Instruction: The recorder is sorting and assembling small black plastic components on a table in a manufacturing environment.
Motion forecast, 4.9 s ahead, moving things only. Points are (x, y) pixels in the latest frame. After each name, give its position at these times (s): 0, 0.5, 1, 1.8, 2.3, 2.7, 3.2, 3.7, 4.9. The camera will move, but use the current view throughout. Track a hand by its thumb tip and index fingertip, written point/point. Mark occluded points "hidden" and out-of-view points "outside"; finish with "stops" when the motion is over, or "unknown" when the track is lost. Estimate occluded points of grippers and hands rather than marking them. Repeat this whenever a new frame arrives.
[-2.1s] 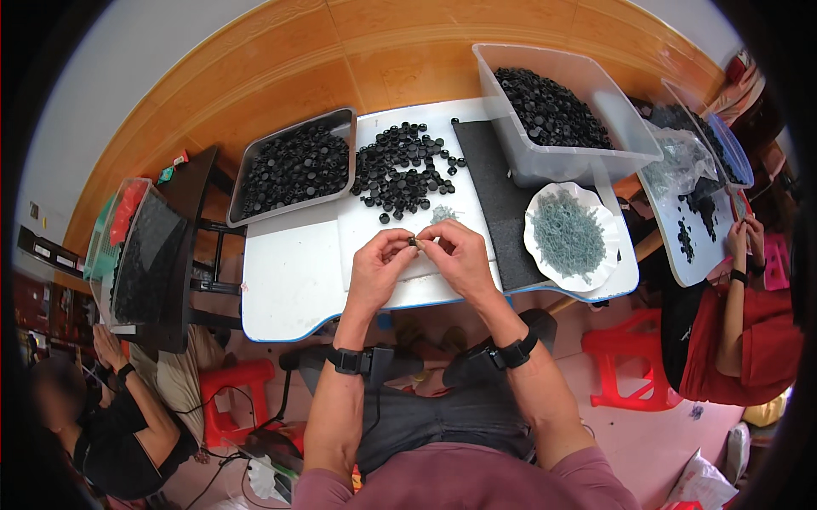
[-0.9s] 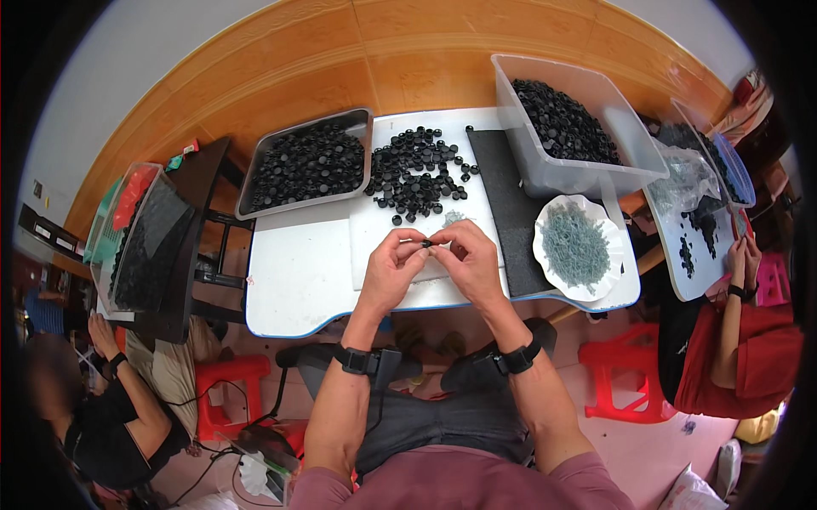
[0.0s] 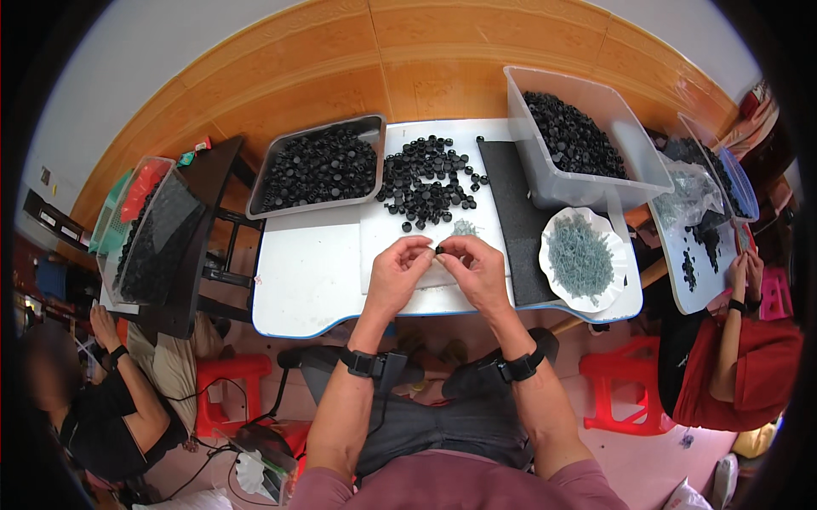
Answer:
small black plastic cap: (407, 227) (407, 230) (425, 250) stops
left hand: (429, 252)/(430, 243) (408, 237)/(401, 223) (427, 258)/(422, 242) (434, 262)/(428, 243) stops

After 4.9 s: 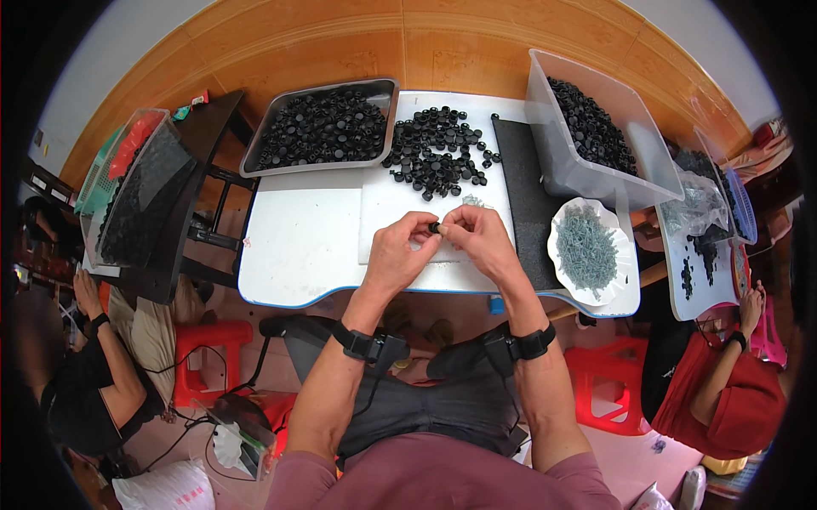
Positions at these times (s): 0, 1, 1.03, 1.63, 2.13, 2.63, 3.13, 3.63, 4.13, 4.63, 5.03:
small black plastic cap: hidden (424, 195) (424, 195) (424, 195) (425, 193) (415, 202) (424, 200) (435, 198) (440, 205) (461, 214) (460, 219)
left hand: (437, 236)/(433, 220) (430, 229)/(427, 218) (431, 230)/(428, 219) (386, 148)/(381, 128) (427, 205)/(417, 194) (416, 212)/(409, 196) (428, 195)/(432, 175) (425, 208)/(424, 195) (425, 212)/(423, 204) (437, 217)/(434, 209) (432, 221)/(430, 213)
right hand: (442, 228)/(443, 231) (454, 212)/(451, 215) (458, 212)/(454, 215) (462, 211)/(460, 214) (461, 214)/(462, 210) (443, 226)/(449, 219) (459, 214)/(460, 209) (454, 217)/(456, 212) (452, 219)/(453, 213) (449, 223)/(445, 208) (445, 227)/(441, 214)

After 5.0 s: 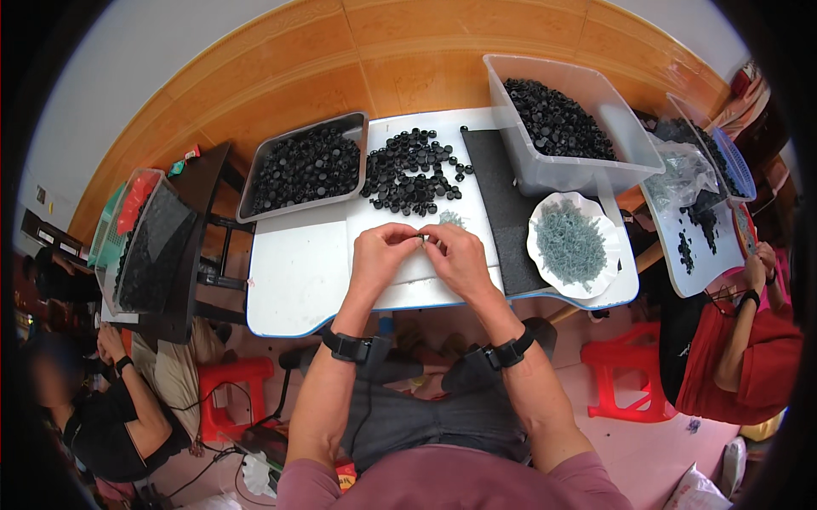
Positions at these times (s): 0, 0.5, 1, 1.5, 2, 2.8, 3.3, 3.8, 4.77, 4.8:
small black plastic cap: (421, 237) (417, 239) (414, 239) (396, 230) stops

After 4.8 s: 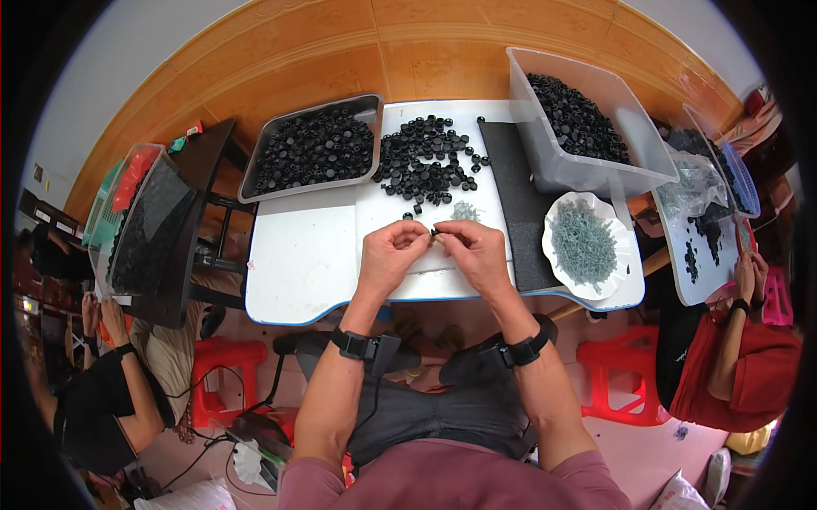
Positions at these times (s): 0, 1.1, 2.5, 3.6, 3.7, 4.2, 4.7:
small black plastic cap: (407, 217) (424, 228) (429, 233) (423, 233) stops

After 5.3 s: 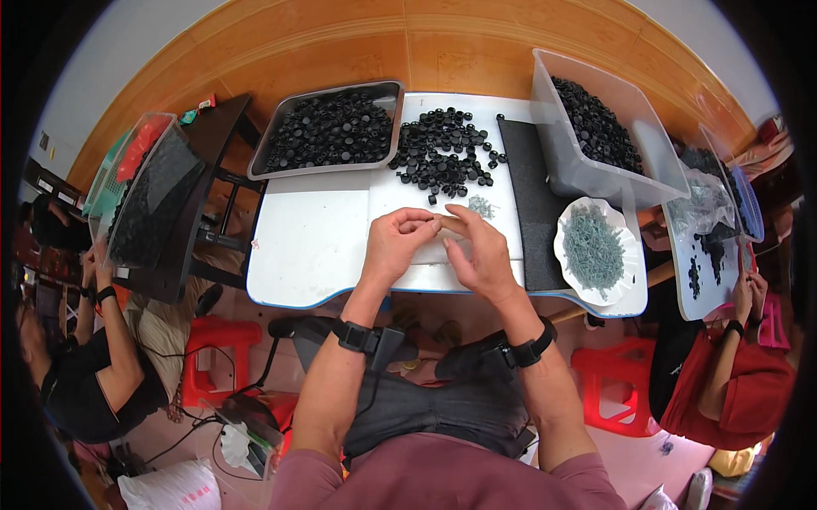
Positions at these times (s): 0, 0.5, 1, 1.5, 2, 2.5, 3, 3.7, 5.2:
small black plastic cap: (433, 200) (433, 200) (433, 200) (430, 197) (416, 197) (429, 206) (443, 216) (448, 218) (449, 221)
left hand: (436, 223)/(434, 219) (437, 227)/(435, 219) (403, 184)/(399, 175) (430, 205)/(429, 187) (420, 208)/(420, 193) (435, 197)/(428, 187) (446, 223)/(443, 209) (447, 226)/(446, 213) (452, 230)/(449, 217)
right hand: (449, 240)/(453, 206) (461, 228)/(468, 195) (474, 218)/(473, 203) (469, 217)/(471, 212) (464, 237)/(465, 234) (473, 229)/(467, 221) (460, 217)/(460, 210) (456, 222)/(457, 214) (459, 227)/(460, 219)

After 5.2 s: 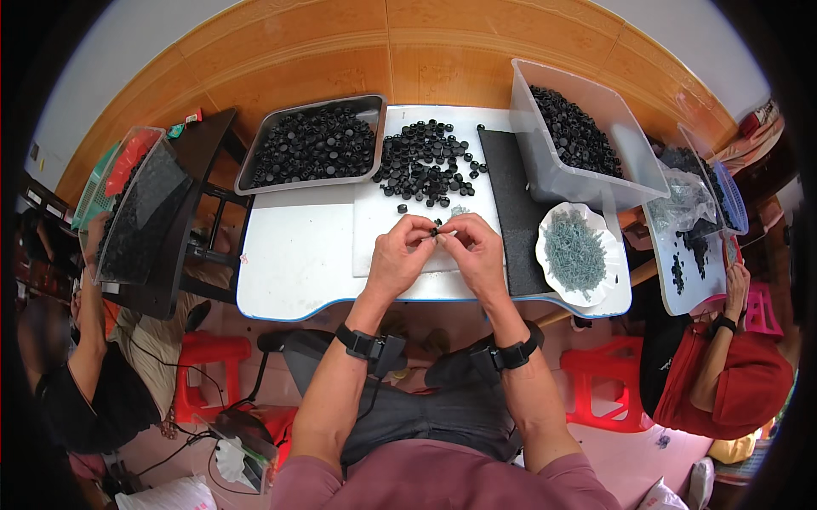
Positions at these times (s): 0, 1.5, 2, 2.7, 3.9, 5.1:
small black plastic cap: (402, 208) (416, 230) (420, 231) (426, 234) stops
left hand: (436, 239)/(432, 227) (410, 245)/(410, 227) (423, 241)/(419, 226) (428, 240)/(423, 224) stops

